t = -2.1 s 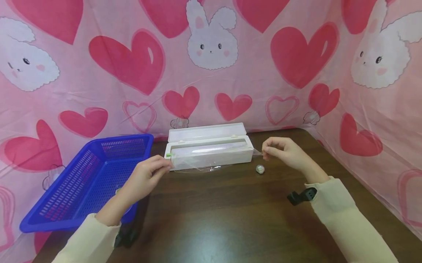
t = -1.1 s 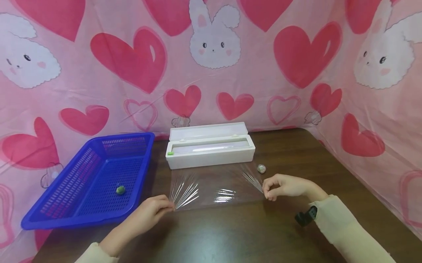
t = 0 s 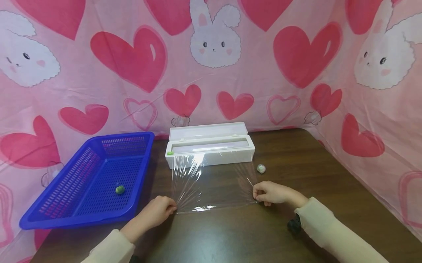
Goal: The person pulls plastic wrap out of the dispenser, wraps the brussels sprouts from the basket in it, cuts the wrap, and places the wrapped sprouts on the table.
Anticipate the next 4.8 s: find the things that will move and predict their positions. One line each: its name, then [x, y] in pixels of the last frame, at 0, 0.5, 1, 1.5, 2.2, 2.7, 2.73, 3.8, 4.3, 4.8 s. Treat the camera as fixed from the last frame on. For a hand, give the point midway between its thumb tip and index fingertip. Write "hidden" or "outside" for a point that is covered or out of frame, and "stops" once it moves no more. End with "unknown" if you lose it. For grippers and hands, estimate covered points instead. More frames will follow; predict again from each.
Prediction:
left hand: [174, 212] [174, 215] [174, 214] [175, 206] [172, 204] [171, 203] [171, 203] [132, 161] [114, 158] [114, 148]

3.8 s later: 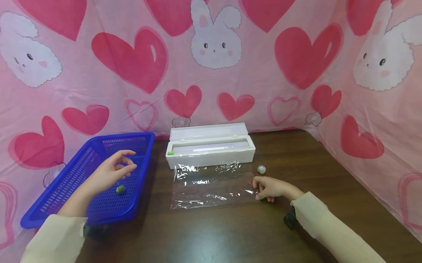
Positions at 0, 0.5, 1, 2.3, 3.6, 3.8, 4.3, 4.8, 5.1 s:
green brussels sprout: [121, 190] [121, 190] [121, 190] [118, 191] [123, 163] [126, 156] [145, 140] [184, 146] [199, 154]
left hand: [133, 162] [115, 158] [115, 149] [118, 189] [121, 162] [123, 154] [142, 138] [183, 146] [199, 154]

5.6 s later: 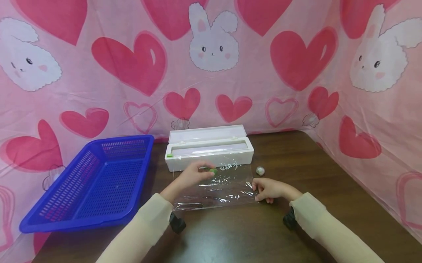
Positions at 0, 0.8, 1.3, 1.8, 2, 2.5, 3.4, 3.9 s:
green brussels sprout: [214, 172] [218, 190] stops
left hand: [214, 173] [222, 193] [224, 196] [215, 191] [206, 190] [183, 201] [172, 211] [172, 203]

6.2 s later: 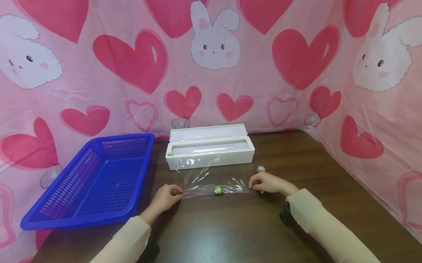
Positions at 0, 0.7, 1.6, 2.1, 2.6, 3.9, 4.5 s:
clear plastic wrap sheet: [214, 178] [214, 177] [214, 173] [213, 173] [213, 171] [213, 167] [213, 166]
green brussels sprout: [219, 191] [219, 191] [220, 191] [219, 191] [218, 187] [217, 182] [217, 179]
left hand: [181, 196] [177, 193] [217, 194] [216, 194] [215, 191] [214, 182] [213, 183]
right hand: [252, 190] [253, 186] [223, 191] [221, 192] [220, 190] [221, 183] [221, 180]

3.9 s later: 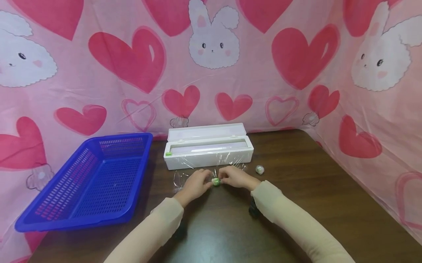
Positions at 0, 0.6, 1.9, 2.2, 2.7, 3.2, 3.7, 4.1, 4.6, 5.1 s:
clear plastic wrap sheet: [212, 167] [213, 166] [213, 167] [212, 168] [185, 178] stops
left hand: [213, 182] [211, 183] [212, 182] [210, 181] [206, 173] [186, 154] [170, 147] [165, 151] [168, 155] [167, 156]
right hand: [220, 183] [220, 180] [220, 181] [220, 182] [221, 177] [215, 166] [204, 155] [193, 150] [176, 151] [169, 153]

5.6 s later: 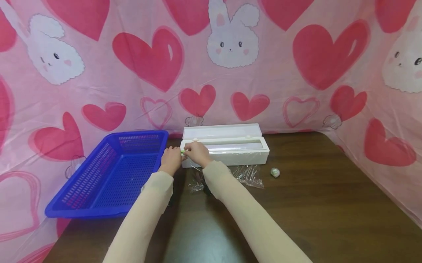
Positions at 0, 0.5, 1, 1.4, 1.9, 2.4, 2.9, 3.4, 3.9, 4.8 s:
small green slide cutter: [183, 152] [184, 152] [185, 152] [187, 153] [201, 152] [207, 151] [214, 151] [222, 151] [226, 150] [246, 150]
right hand: [182, 152] [184, 153] [187, 152] [188, 152] [201, 152] [207, 151] [214, 151] [224, 151] [228, 151] [248, 150]

